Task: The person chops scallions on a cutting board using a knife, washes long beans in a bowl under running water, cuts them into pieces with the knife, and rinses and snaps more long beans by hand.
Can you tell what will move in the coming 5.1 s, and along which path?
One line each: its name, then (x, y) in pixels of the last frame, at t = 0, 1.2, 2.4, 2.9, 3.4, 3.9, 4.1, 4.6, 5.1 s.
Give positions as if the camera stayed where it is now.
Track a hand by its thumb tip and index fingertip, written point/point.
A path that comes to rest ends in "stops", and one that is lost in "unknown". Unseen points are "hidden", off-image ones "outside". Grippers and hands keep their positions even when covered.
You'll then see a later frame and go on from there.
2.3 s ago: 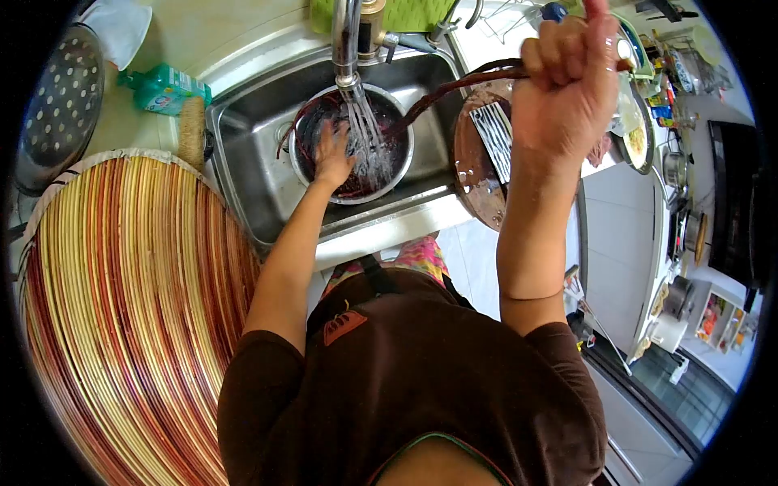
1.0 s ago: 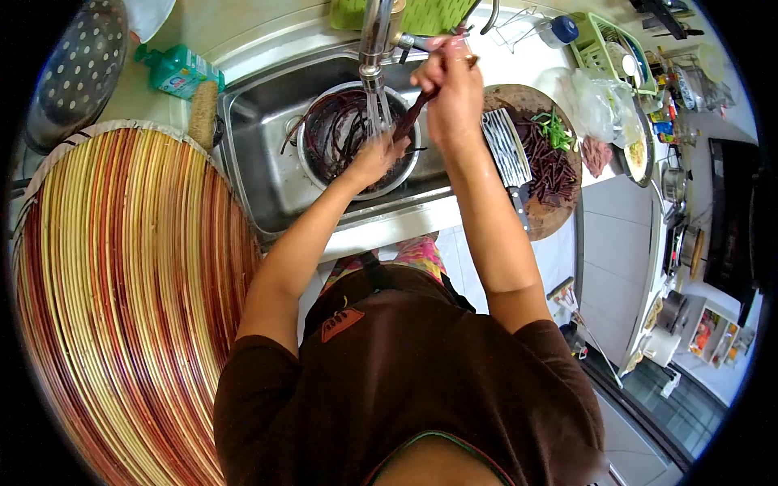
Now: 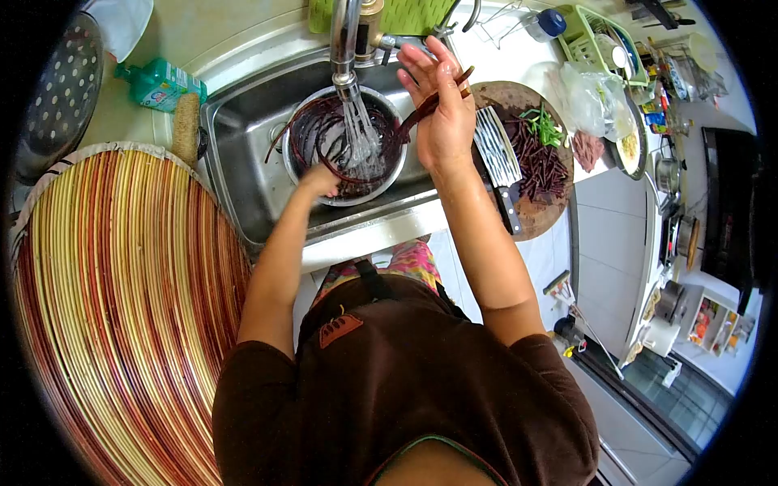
bunch of purple long beans: (407, 125) (393, 125) (410, 120) (382, 150) (385, 133) (479, 122) (511, 133) (528, 135) (519, 130)
left hand: (343, 178)/(339, 184) (317, 187)/(320, 186) (403, 142)/(397, 137) (344, 176)/(323, 131) (390, 157)/(385, 155) (430, 152)/(426, 148) (460, 155)/(457, 144) (490, 149)/(478, 143) (483, 143)/(469, 136)
right hand: (453, 59)/(429, 42) (396, 79)/(389, 76) (502, 46)/(471, 66) (397, 78)/(379, 84) (434, 61)/(407, 75) (571, 97)/(557, 95) (590, 119)/(580, 115) (575, 125)/(567, 129) (515, 217)/(521, 193)

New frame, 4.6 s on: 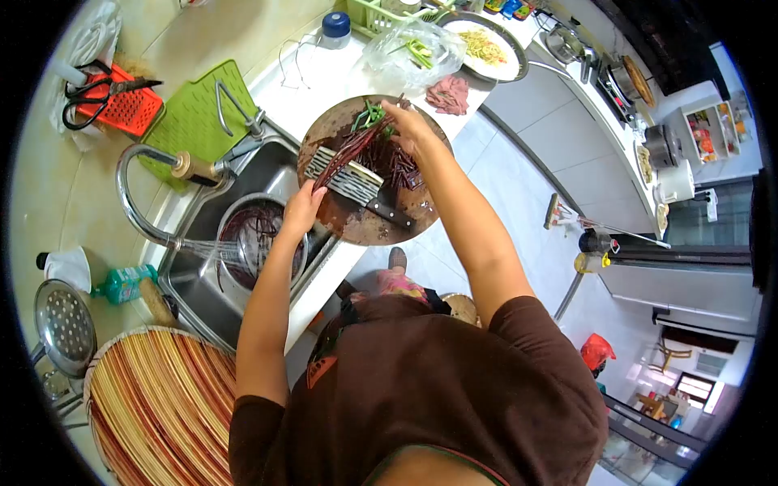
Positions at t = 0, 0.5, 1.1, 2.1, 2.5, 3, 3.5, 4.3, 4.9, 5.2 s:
bunch of purple long beans: (350, 149) (349, 148) (349, 156) (345, 157) (339, 162) (346, 152) (317, 166) (307, 99) (304, 156) (312, 169)
cleaver with striped blade: (349, 179) (351, 181) (363, 171) (338, 198) (386, 133) (394, 135) stops
left hand: (324, 189)/(317, 190) (324, 184)/(315, 186) (329, 201)/(315, 198) (326, 204)/(323, 202) (333, 187)/(312, 181) (335, 192)/(323, 187) (306, 184)/(294, 184) (303, 84)/(299, 75) (296, 98)/(276, 67) (327, 183)/(323, 174)
right hand: (382, 104)/(391, 106) (395, 218)/(384, 196) (419, 213)/(424, 200) (371, 231)/(383, 224) (422, 190)/(428, 169) (362, 183)/(341, 167) (330, 165)/(325, 158) (305, 116)/(305, 98) (298, 108)/(289, 95) (324, 129)/(322, 118)

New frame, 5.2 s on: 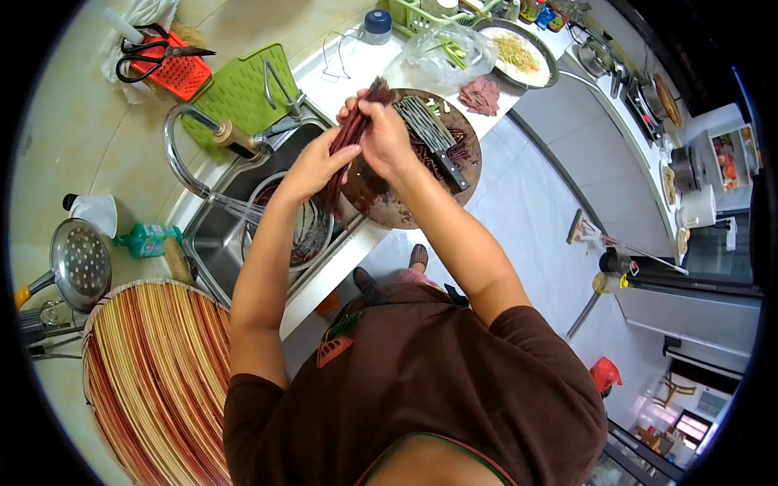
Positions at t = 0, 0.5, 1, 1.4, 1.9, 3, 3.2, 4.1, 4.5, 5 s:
bunch of purple long beans: (348, 139) (380, 183) (376, 200) (349, 192) (348, 191) (352, 176) (372, 170) (365, 179) (361, 185) (350, 184)
cleaver with striped blade: (425, 126) (425, 126) (427, 124) (390, 150) (388, 148) (392, 155) (406, 146) (388, 167) (376, 163) (385, 170)
left hand: (360, 152)/(356, 146) (365, 199)/(364, 185) (357, 214)/(360, 200) (334, 213)/(334, 196) (333, 213)/(332, 197) (342, 200)/(338, 183) (359, 190)/(356, 176) (359, 186)/(360, 175) (360, 190)/(360, 178) (363, 177)/(359, 175)
right hand: (362, 104)/(360, 95) (398, 178)/(400, 176) (449, 173)/(453, 153) (416, 191)/(424, 184) (410, 193)/(421, 189) (425, 196)/(431, 187) (431, 197)/(439, 193) (426, 208)/(441, 205) (401, 200)/(415, 197) (421, 210)/(436, 208)

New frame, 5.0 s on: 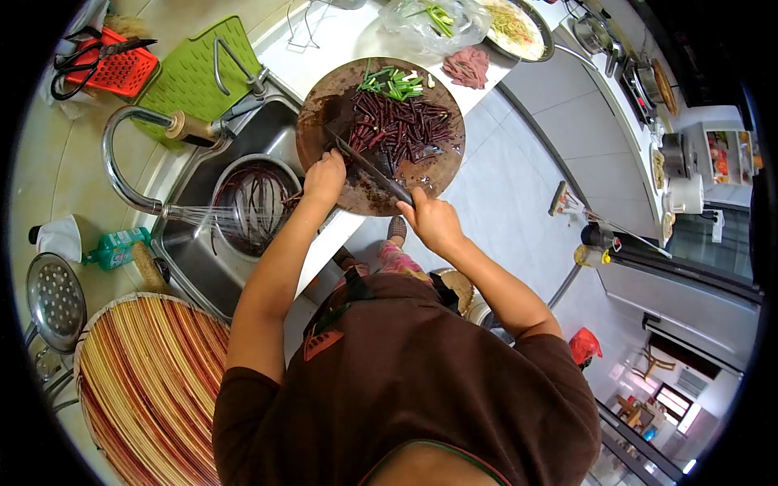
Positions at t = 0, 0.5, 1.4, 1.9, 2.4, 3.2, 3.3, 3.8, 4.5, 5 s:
bunch of purple long beans: (320, 170) (322, 178) (336, 149) (321, 165) (323, 158) (324, 161) (325, 160) (313, 171) (325, 159) (315, 180)
cleaver with striped blade: (359, 159) (349, 157) (366, 133) (359, 143) (371, 124) (355, 133) (369, 131) (349, 149) (358, 134) (348, 161)
left hand: (335, 162)/(330, 159) (337, 164)/(332, 164) (354, 166)/(329, 123) (347, 162)/(336, 140) (347, 155)/(339, 133) (337, 165)/(328, 145) (343, 156)/(335, 137) (340, 163)/(327, 145) (341, 156)/(321, 136) (330, 173)/(323, 158)
right hand: (401, 204)/(418, 200) (373, 194)/(391, 192) (401, 189)/(418, 188) (394, 196)/(411, 194) (395, 178)/(411, 177) (386, 179)/(403, 178) (396, 178)/(412, 177) (382, 193)/(400, 190) (394, 189)/(413, 183) (375, 200)/(391, 195)

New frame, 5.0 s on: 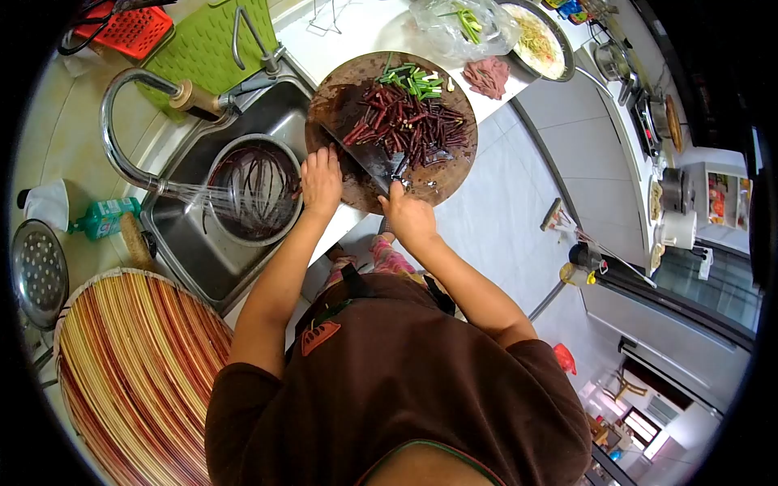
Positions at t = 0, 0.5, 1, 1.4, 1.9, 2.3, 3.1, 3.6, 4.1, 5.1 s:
bunch of purple long beans: (321, 170) (343, 157) (342, 166) (336, 166) (348, 170) (347, 164) (360, 156) (348, 168) (358, 154) (372, 125)
cleaver with striped blade: (359, 156) (369, 142) (356, 146) (362, 155) (362, 143) (369, 158) (372, 137) (356, 143) (373, 140) (402, 123)
left hand: (337, 165)/(332, 148) (359, 158)/(355, 136) (336, 182)/(340, 165) (349, 172)/(344, 159) (337, 182)/(342, 170) (352, 173)/(354, 162) (359, 167)/(360, 160) (340, 181)/(341, 174) (357, 166)/(350, 153) (364, 136)/(356, 114)
right hand: (381, 199)/(398, 196) (402, 199)/(421, 197) (387, 195)/(404, 192) (397, 206)/(415, 202) (387, 186)/(405, 183) (405, 208)/(424, 204) (413, 197)/(430, 194) (389, 188)/(407, 185) (407, 195)/(424, 194) (430, 189)/(441, 192)

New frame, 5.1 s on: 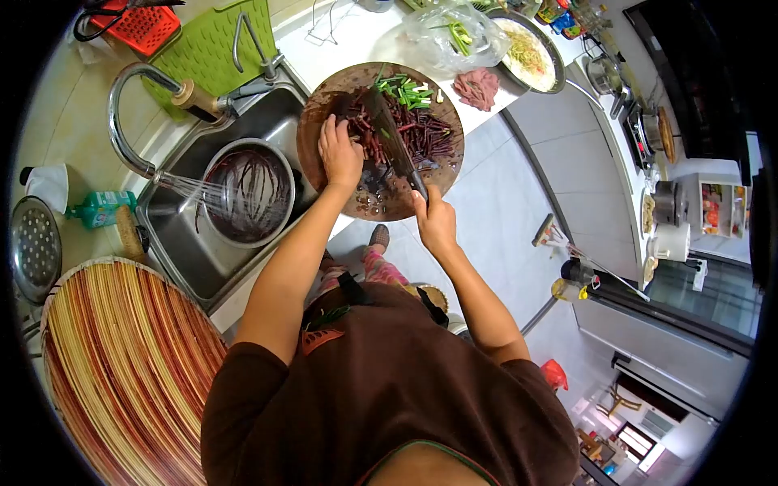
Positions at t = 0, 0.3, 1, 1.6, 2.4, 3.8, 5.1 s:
cleaver with striped blade: (389, 130) (427, 133) (392, 123) (367, 126) stops
few purple long bean strands: hidden hidden (241, 192) (249, 198) (190, 207) (203, 212) (186, 188)
left hand: (353, 142)/(346, 121) (383, 121)/(356, 103) (320, 128)/(315, 123) (276, 215)/(272, 211) (194, 200)/(196, 194) (210, 185)/(215, 170) (200, 166)/(214, 156)
right hand: (414, 194)/(425, 198) (441, 195)/(444, 200) (422, 183)/(433, 168) (315, 213)/(302, 196) (230, 185)/(224, 178) (219, 129)/(226, 132) (208, 172)/(204, 162)

